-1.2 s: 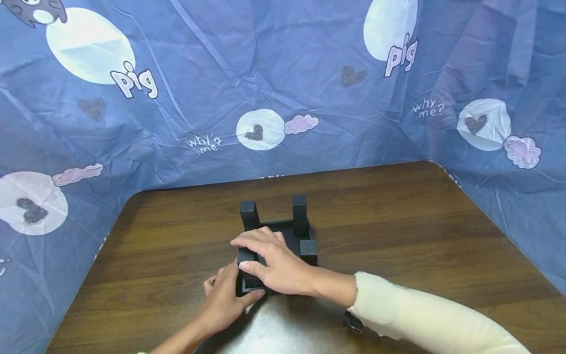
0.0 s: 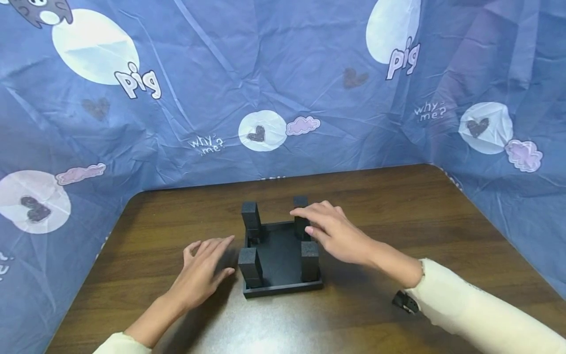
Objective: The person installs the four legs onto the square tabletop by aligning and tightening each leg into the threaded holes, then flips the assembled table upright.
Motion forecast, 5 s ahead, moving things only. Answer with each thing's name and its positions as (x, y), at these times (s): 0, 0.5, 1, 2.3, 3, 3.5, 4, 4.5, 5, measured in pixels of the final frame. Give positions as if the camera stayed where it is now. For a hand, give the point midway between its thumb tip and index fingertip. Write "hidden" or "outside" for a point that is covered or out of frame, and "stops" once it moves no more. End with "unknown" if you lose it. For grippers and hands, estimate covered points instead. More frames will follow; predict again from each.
small black square table with four legs: (279, 256) (279, 256) (280, 255) (281, 254) (282, 248) (282, 228) (283, 227) (289, 231) (295, 240)
left hand: (233, 249) (242, 253) (242, 259) (240, 254) (228, 251) (231, 249) (239, 229) (242, 223) (250, 229)
right hand: (294, 219) (314, 245) (319, 254) (322, 244) (332, 243) (324, 236) (326, 229) (327, 222) (330, 227)

